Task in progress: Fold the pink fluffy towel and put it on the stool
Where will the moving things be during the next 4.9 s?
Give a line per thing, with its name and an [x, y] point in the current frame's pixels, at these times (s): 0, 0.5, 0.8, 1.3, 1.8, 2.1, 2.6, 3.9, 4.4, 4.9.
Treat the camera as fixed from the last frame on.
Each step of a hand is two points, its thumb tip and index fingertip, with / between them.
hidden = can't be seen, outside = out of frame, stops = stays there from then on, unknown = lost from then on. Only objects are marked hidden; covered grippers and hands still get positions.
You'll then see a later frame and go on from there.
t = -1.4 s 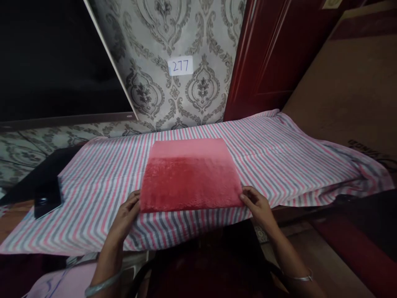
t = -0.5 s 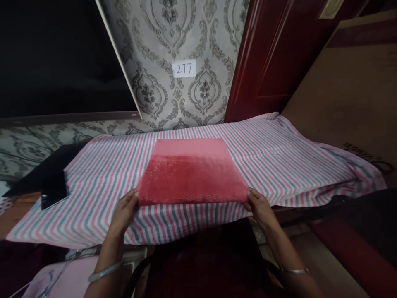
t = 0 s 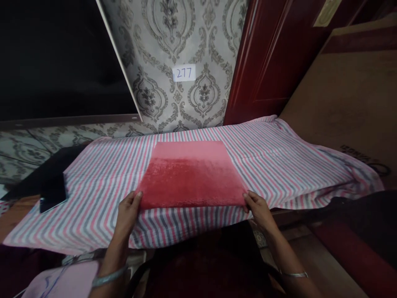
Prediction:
left hand: [145, 190]/[145, 196] [147, 177]/[147, 185] [144, 178]/[145, 187] [151, 168]/[150, 175] [150, 199]/[151, 198] [146, 203]/[149, 202] [142, 192]/[144, 194] [160, 148]/[157, 153] [181, 146]/[176, 141] [181, 150]/[176, 146]
right hand: [242, 191]/[245, 202] [238, 176]/[241, 185] [240, 178]/[243, 186] [233, 167]/[235, 173] [238, 194]/[238, 196] [238, 198]/[236, 199] [240, 185]/[240, 191] [220, 151]/[222, 150] [197, 145]/[199, 141] [199, 151]/[201, 146]

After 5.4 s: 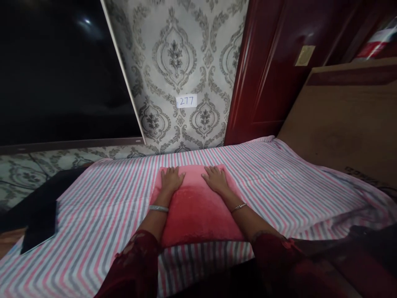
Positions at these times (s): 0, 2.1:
left hand: [183, 173]/[178, 168] [158, 195]/[160, 191]
right hand: [203, 174]/[205, 168] [218, 254]/[203, 248]

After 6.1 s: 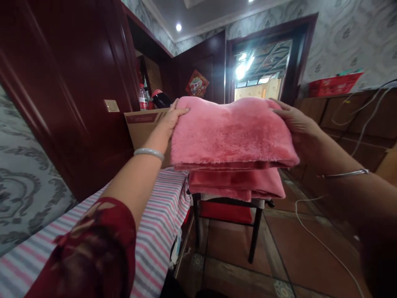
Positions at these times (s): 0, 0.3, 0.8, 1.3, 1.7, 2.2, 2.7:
pink fluffy towel: [231, 134] [236, 155] [234, 155] [230, 157] [230, 157] hidden hidden
right hand: [260, 111]/[258, 107] [253, 140]/[253, 138] [256, 142]/[255, 138] [272, 141]/[272, 137] [261, 155]/[256, 145] outside outside

